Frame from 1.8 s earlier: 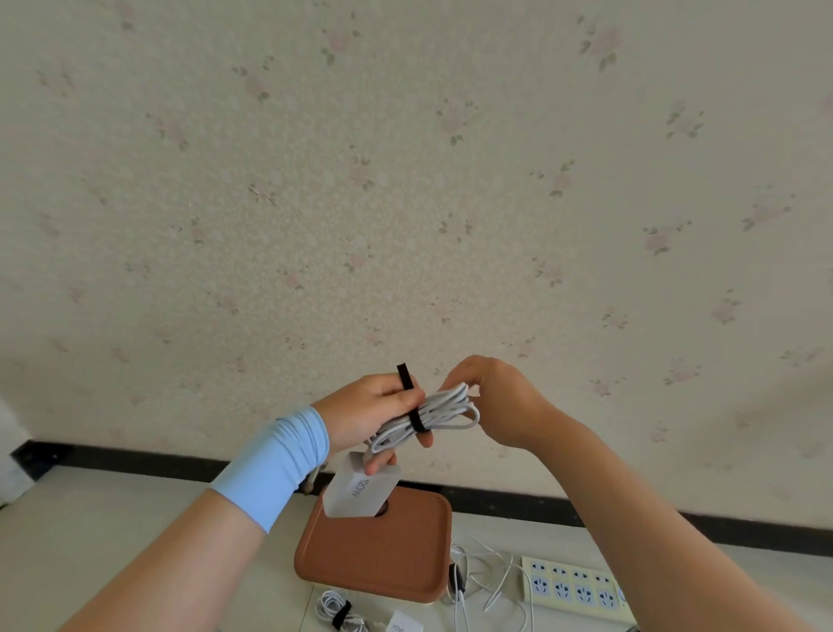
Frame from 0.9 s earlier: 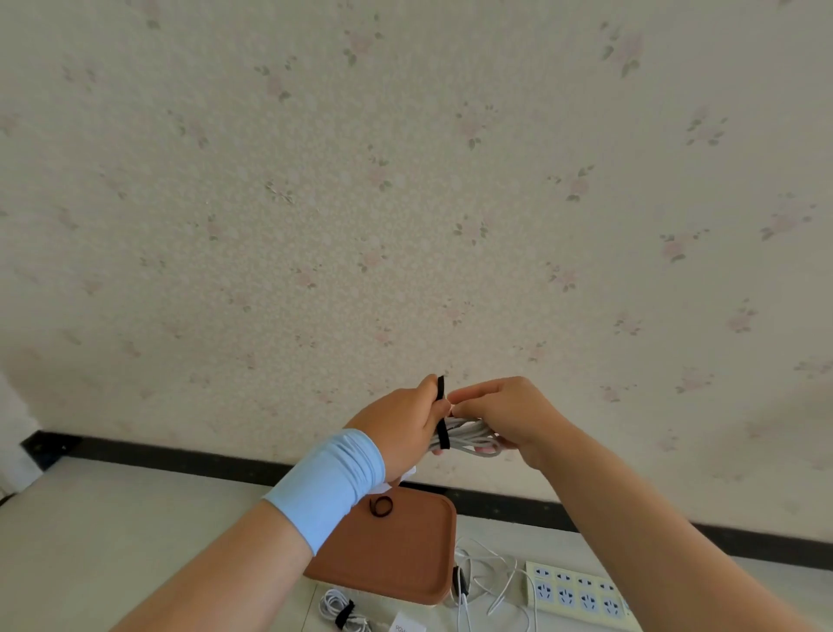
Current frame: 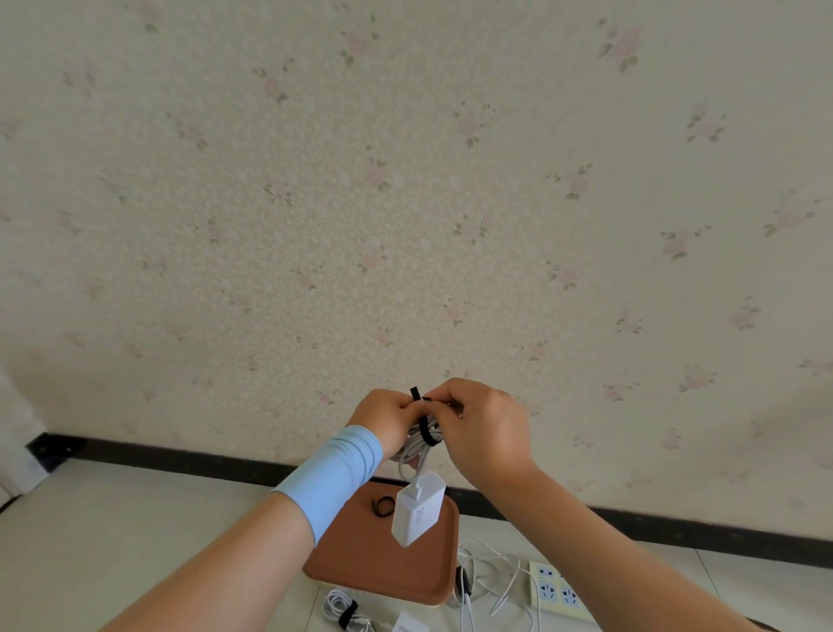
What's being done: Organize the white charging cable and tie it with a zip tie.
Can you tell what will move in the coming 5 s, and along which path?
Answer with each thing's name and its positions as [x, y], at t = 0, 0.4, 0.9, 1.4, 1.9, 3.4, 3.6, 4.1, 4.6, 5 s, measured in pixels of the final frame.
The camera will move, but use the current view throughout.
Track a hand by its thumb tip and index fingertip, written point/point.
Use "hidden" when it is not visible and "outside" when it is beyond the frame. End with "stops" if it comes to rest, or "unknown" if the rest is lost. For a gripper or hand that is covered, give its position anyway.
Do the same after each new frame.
white charger with coiled white cable: [419, 469] [404, 478] [402, 469] [420, 445] [424, 446] [427, 417] [421, 437] [428, 435] [434, 431] [434, 430]
black cable tie strap: [424, 427] [418, 426] [406, 400] [430, 410] [432, 418] [438, 384] [436, 398] [443, 400] [431, 393] [423, 387]
left hand: [426, 402]/[411, 427] [412, 405]/[401, 426] [409, 382]/[411, 412] [436, 380]/[442, 400] [444, 395]/[427, 389] [432, 382]/[439, 396] [432, 388]/[442, 407] [433, 390]/[447, 408] [449, 398]/[454, 396] [439, 397]/[438, 392]
right hand: [431, 400]/[421, 402] [423, 428]/[413, 428] [418, 424]/[412, 425] [434, 432]/[449, 395] [437, 429]/[453, 401] [446, 390]/[449, 397] [444, 390]/[445, 397] [443, 396]/[442, 402] [441, 416]/[466, 371] [435, 414]/[449, 356]

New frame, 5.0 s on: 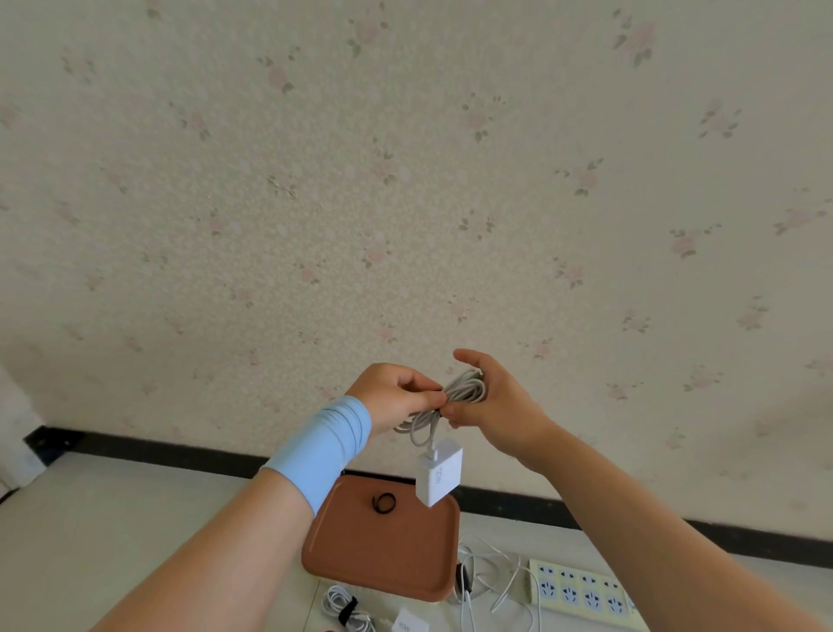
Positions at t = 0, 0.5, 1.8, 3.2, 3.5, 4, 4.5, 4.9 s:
white charger with coiled white cable: [440, 427] [419, 400] outside [356, 611] [356, 611] [356, 611] [356, 611] hidden
black charger with white cable: [479, 581] [479, 581] [479, 581] [476, 552] [494, 513] [489, 449] [465, 414] [452, 392]
left hand: [445, 395]/[444, 389] [411, 379]/[421, 379] [341, 631]/[340, 615] [444, 560]/[456, 530] [478, 512]/[484, 488] [480, 447]/[478, 432] [427, 363]/[427, 361] [439, 354]/[429, 349]
right hand: [441, 411]/[455, 353] [408, 453]/[414, 410] outside/[392, 627] [475, 566]/[481, 567] [509, 519]/[509, 526] [504, 435]/[496, 461] [486, 385]/[468, 388] [471, 379]/[455, 372]

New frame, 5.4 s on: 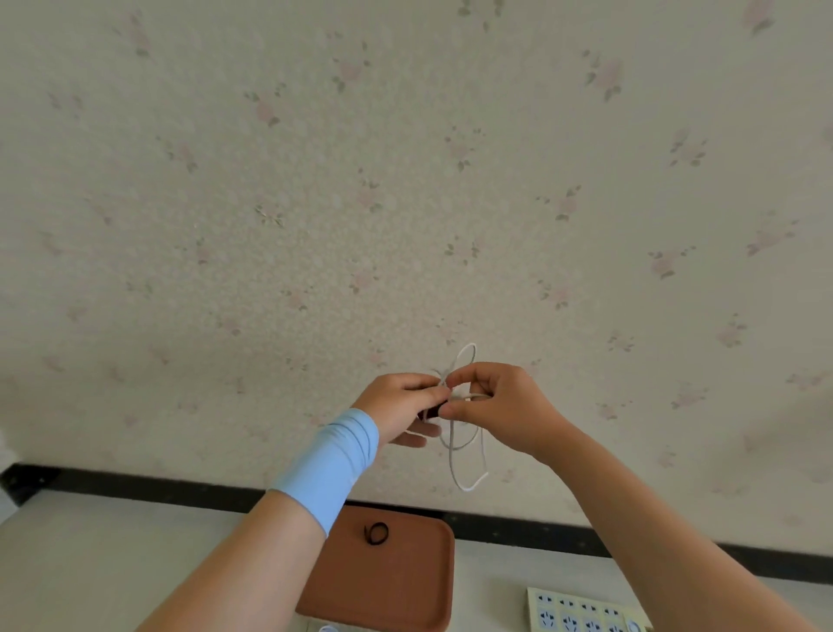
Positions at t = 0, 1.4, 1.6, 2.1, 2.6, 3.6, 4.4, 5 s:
black charger with white cable: [452, 416] [447, 425] [433, 438] [476, 442] [455, 410] [452, 463] [459, 431] [448, 440]
left hand: [448, 386]/[452, 388] [379, 360]/[400, 356] [365, 357]/[377, 364] [482, 467]/[498, 444] [435, 409]/[414, 424] [366, 332]/[362, 342] [413, 364]/[438, 364] [324, 336]/[349, 344]
right hand: [439, 405]/[445, 387] [519, 383]/[496, 365] [508, 376]/[487, 365] [491, 369]/[462, 348] [500, 357]/[496, 385] [440, 465]/[449, 491] [470, 367]/[452, 401] [441, 449]/[449, 476]

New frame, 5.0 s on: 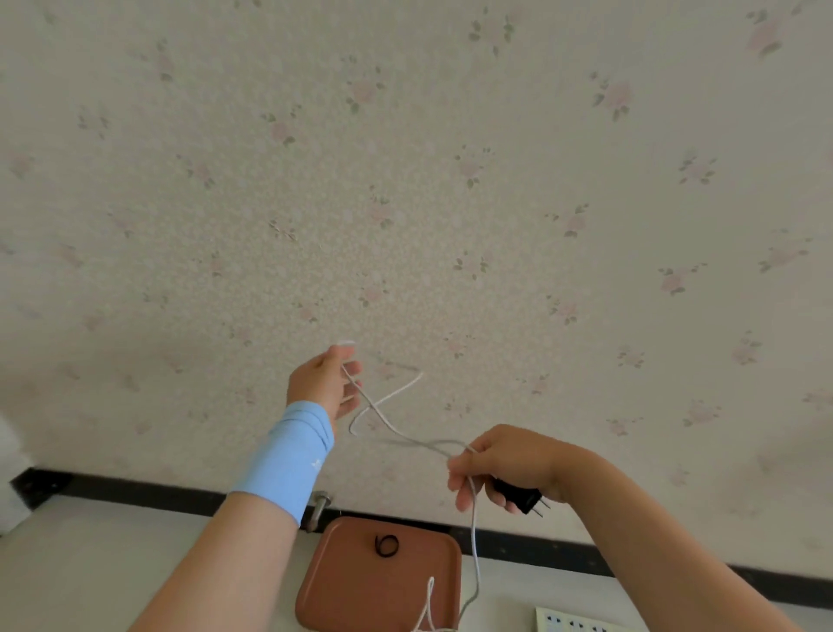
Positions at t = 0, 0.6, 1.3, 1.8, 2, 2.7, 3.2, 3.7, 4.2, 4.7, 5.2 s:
black charger with white cable: [456, 456] [472, 425] [447, 468] [475, 470] [453, 478] [471, 465] [430, 490] [484, 458] [470, 459] [451, 483] [433, 501]
left hand: [334, 349]/[358, 357] [466, 427]/[477, 447] [326, 339]/[342, 336] [443, 379]/[445, 385] [371, 342]/[372, 344] [477, 441]/[485, 449] [368, 351]/[376, 345] [406, 351]/[457, 407] [453, 419]/[466, 436] [377, 375]/[394, 381] [342, 429]/[333, 448]
right hand: [449, 464]/[456, 492] [483, 372]/[462, 391] [454, 475]/[450, 493] [448, 418]/[451, 451] [459, 487]/[467, 504] [474, 376]/[456, 393] [443, 473]/[436, 490] [476, 391]/[462, 410] [487, 384]/[471, 397] [446, 403]/[437, 476] [440, 445]/[451, 477]

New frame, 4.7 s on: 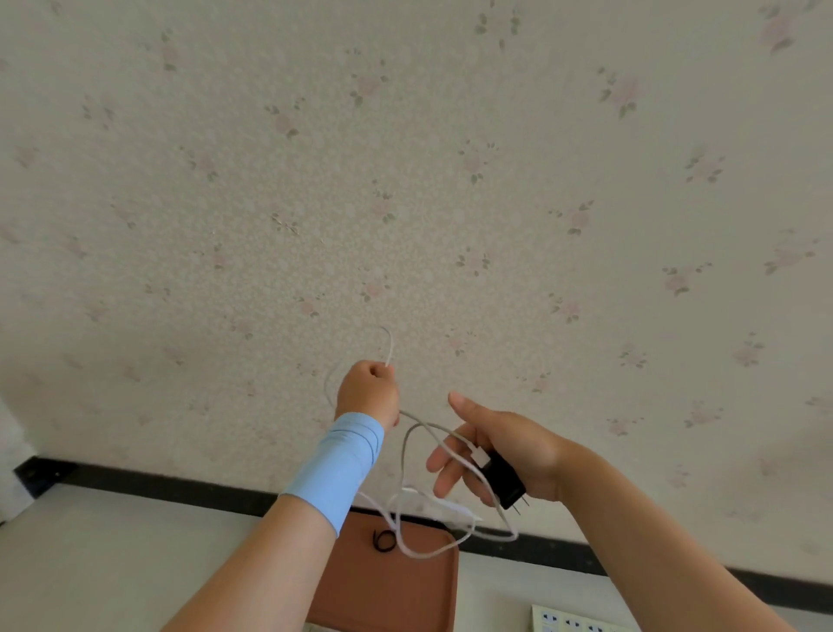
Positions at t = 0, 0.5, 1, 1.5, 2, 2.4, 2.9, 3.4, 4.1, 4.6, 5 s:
black charger with white cable: [449, 480] [431, 497] [473, 494] [447, 476] [428, 488] [442, 488] [433, 476] [449, 470] [432, 480] [459, 442] [488, 410]
left hand: [377, 370]/[394, 376] [341, 423]/[332, 442] [438, 406]/[450, 400] [426, 450]/[438, 457] [404, 385]/[416, 386] [429, 379]/[436, 403] [414, 381]/[432, 386] [398, 346]/[398, 374] [362, 330]/[346, 368] [322, 338]/[328, 349] [472, 398]/[487, 448]
right hand: [446, 399]/[435, 472] [438, 441]/[448, 473] [454, 409]/[434, 444] [486, 375]/[462, 387] [443, 431]/[437, 448] [445, 423]/[435, 448] [457, 405]/[466, 436] [476, 413]/[453, 416] [423, 484]/[431, 509] [453, 419]/[441, 437] [477, 377]/[472, 394]

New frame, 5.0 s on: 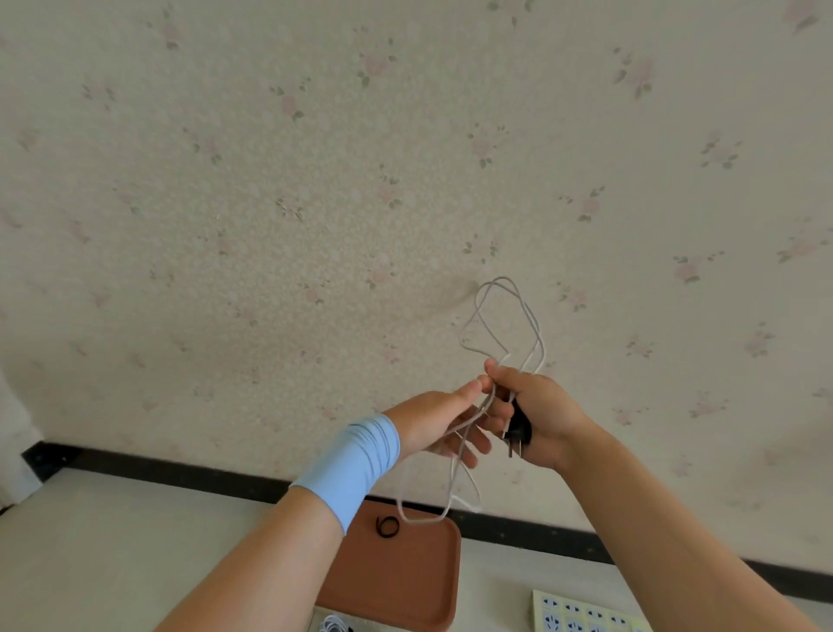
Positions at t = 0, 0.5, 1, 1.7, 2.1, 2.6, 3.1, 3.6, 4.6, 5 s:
black charger with white cable: [495, 397] [465, 435] [463, 434] [518, 415] [495, 408] [499, 407] [463, 384] [466, 388] [442, 445] [440, 433]
left hand: [479, 385]/[493, 435] [418, 348]/[429, 362] [405, 342]/[439, 359] [374, 495]/[374, 509] [458, 410]/[470, 397] [488, 436]/[491, 450] [387, 357]/[400, 359] [415, 346]/[416, 359] [370, 355]/[379, 359] [364, 369]/[373, 361]
right hand: [484, 365]/[479, 382] [434, 416]/[428, 442] [435, 430]/[432, 449] [503, 372]/[499, 376] [473, 373]/[462, 379] [481, 365]/[470, 369] [459, 390]/[464, 418] [455, 389]/[444, 408] [445, 473]/[453, 493] [449, 464]/[453, 475]

